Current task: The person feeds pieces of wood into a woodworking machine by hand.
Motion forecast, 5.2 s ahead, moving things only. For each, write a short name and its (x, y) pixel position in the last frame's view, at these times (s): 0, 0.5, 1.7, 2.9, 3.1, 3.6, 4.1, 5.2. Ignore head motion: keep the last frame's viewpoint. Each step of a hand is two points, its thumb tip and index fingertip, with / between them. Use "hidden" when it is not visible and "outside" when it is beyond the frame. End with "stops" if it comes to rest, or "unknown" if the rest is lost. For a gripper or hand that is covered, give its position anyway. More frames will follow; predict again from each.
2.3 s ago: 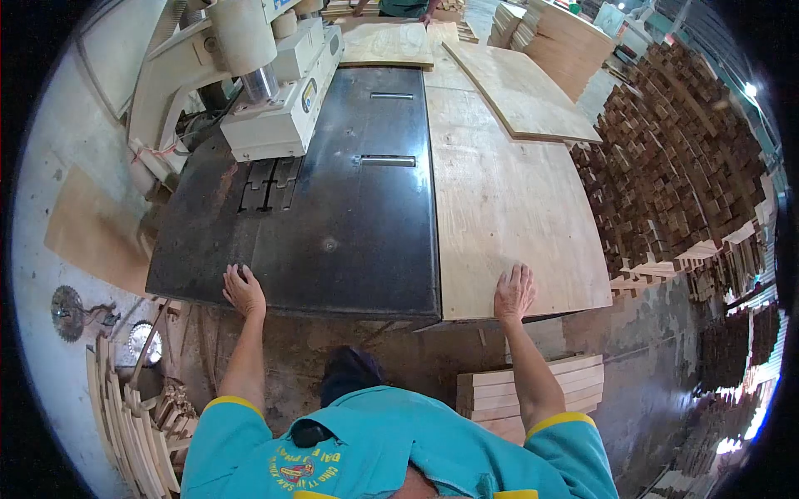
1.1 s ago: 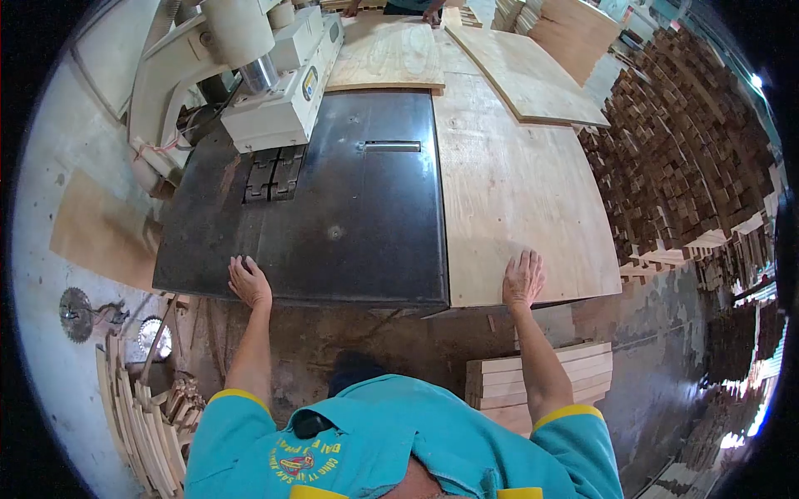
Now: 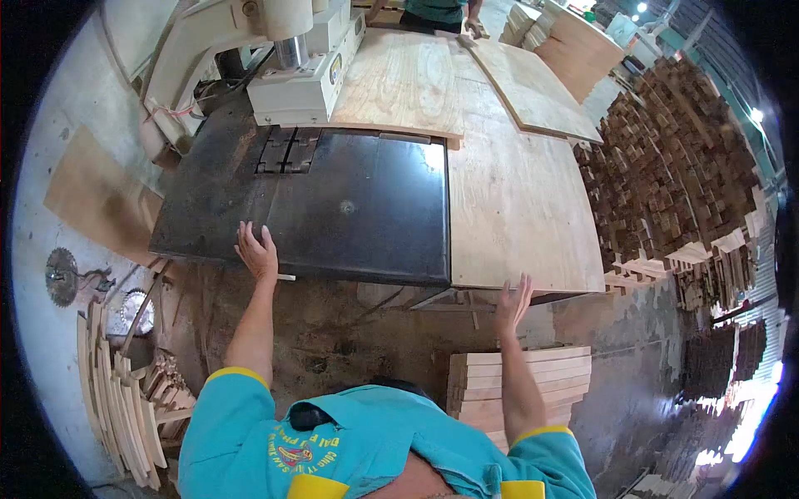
plywood panel with bold grain: (402, 81) (402, 81) (402, 81) (360, 245) (358, 261) (381, 299) (431, 289) (496, 155)
right hand: (508, 283)/(526, 272) (434, 431)/(436, 434) (433, 425)/(435, 422) (472, 336)/(458, 337) (472, 356)/(461, 352) (468, 423)/(460, 416) (490, 411)/(479, 407) (485, 228)/(493, 202)

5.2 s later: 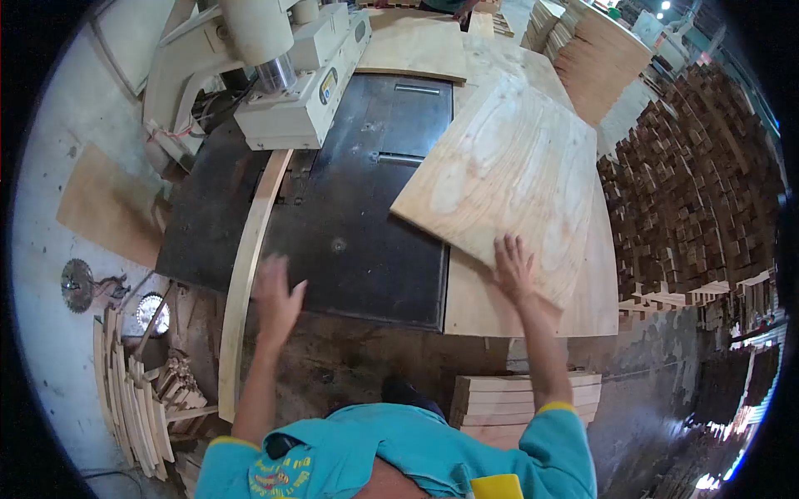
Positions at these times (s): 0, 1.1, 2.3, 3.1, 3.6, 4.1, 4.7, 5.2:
plywood panel with bold grain: (512, 175) (538, 133) stops
pale plywood panel: (412, 47) (412, 47) (412, 47) (412, 47) (412, 47) (412, 47) (350, 321) (366, 357)
narrow wooden strip: (247, 262) (362, 329) (512, 466) (519, 444) (523, 434) stops
left hand: (304, 284)/(284, 257) (289, 425)/(276, 398) (401, 485)/(404, 469) (356, 454)/(350, 450) (368, 456)/(363, 452) (359, 455)/(354, 447) (320, 442)/(304, 412) (314, 470)/(308, 447)
right hand: (488, 267)/(500, 239) (377, 450)/(381, 440) (509, 468)/(509, 464) (526, 443)/(528, 442) (515, 440)/(523, 440) (467, 439)/(465, 436) (452, 388)/(445, 378) (455, 445)/(455, 431)

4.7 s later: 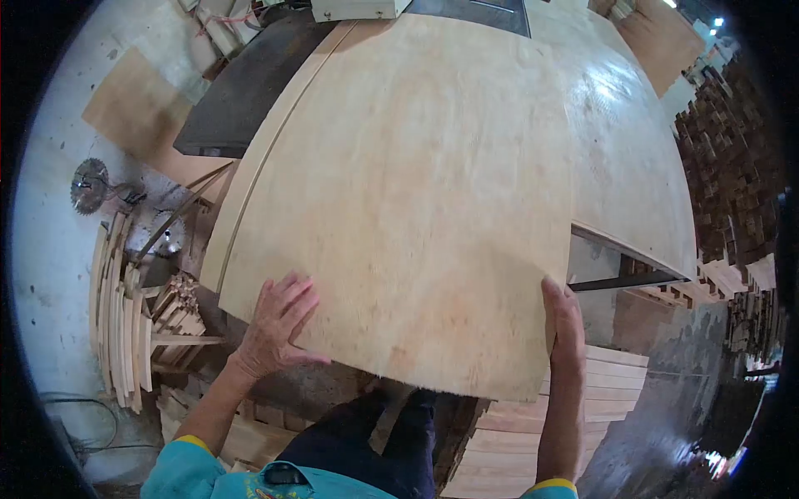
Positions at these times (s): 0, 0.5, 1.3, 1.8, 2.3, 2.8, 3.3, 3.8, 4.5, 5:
pale plywood panel: (406, 193) (423, 239) (574, 107) (576, 62) (576, 62) (569, 60) (578, 69) (581, 81) (569, 41) (576, 31)
narrow wooden strip: (260, 143) (260, 143) (260, 143) (260, 143) (318, 153) (522, 22) stops
left hand: (328, 358)/(315, 299) (308, 410)/(308, 369) (557, 154)/(556, 117) (270, 153)/(247, 129) (264, 254)/(250, 223) (504, 50)/(491, 32) (516, 56)/(498, 41) (514, 74)/(503, 64) (462, 92)/(454, 66) (466, 89)/(453, 66)
right hand: (550, 282)/(535, 273) (536, 386)/(532, 368) (600, 382)/(599, 371) (512, 402)/(510, 395) (583, 286)/(587, 274) (633, 125)/(644, 125) (639, 128)/(647, 137) (648, 176)/(655, 174) (591, 83)/(591, 68) (577, 97)/(588, 82)

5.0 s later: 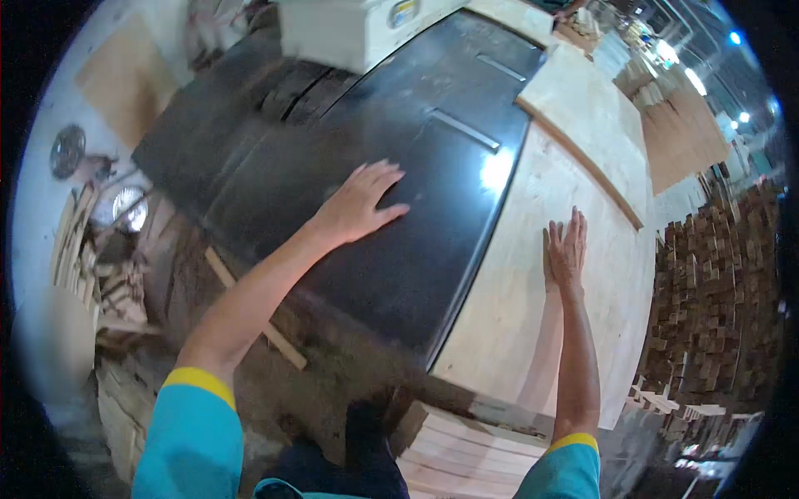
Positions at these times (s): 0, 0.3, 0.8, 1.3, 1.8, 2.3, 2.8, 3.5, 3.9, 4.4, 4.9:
narrow wooden strip: (256, 309) (256, 309) (256, 309) (278, 340) (225, 396) (268, 448) outside outside outside stops
left hand: (404, 209)/(400, 171) (385, 321)/(379, 300) (270, 477)/(267, 471) (279, 478)/(277, 479) (235, 425)/(243, 428) (266, 469)/(266, 459) outside (280, 495)/(281, 489) (276, 496)/(278, 490) (281, 492)/(282, 486) (255, 447)/(255, 435)
right hand: (553, 225)/(575, 208) (395, 366)/(410, 337) (302, 393)/(306, 383) (295, 363)/(302, 349) (252, 459)/(266, 459) outside outside outside (455, 491)/(461, 492) (423, 492)/(432, 491) (307, 497)/(308, 495)

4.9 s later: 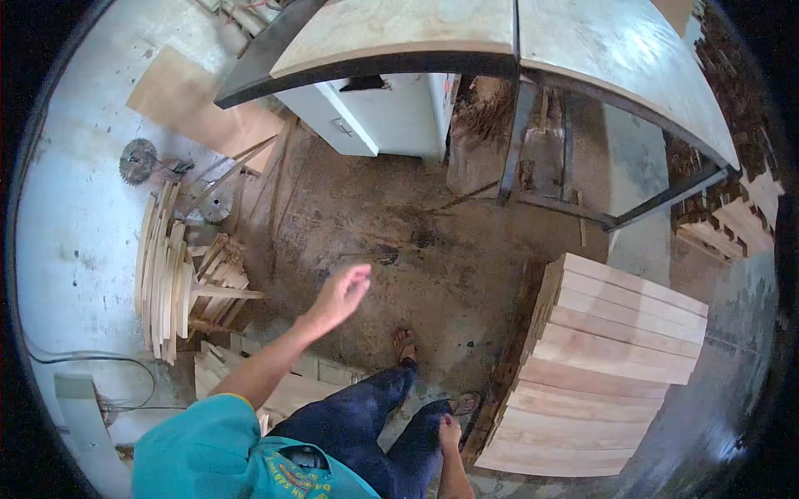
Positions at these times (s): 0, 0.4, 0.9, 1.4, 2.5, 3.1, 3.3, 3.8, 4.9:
plywood panel with bold grain: (399, 27) (399, 27) (361, 66) (346, 96) outside outside outside outside hidden
narrow wooden strip: hidden (278, 76) (278, 76) (278, 76) (278, 76) (281, 76) (303, 96) (540, 198) (589, 180)
left hand: (367, 284)/(366, 269) (317, 223)/(312, 196) (281, 174)/(269, 134) (271, 240)/(265, 192) (547, 6)/outside (277, 102)/(261, 92) (281, 152)/(269, 139) (475, 267)/(476, 265) (556, 213)/(560, 202)
right hand: (442, 417)/(443, 415) (523, 272)/(514, 278) (508, 78)/(492, 92) (499, 170)/(497, 169) (605, 276)/(605, 267) (505, 296)/(508, 289) (435, 274)/(447, 261) (414, 329)/(432, 322) (603, 212)/(604, 212)

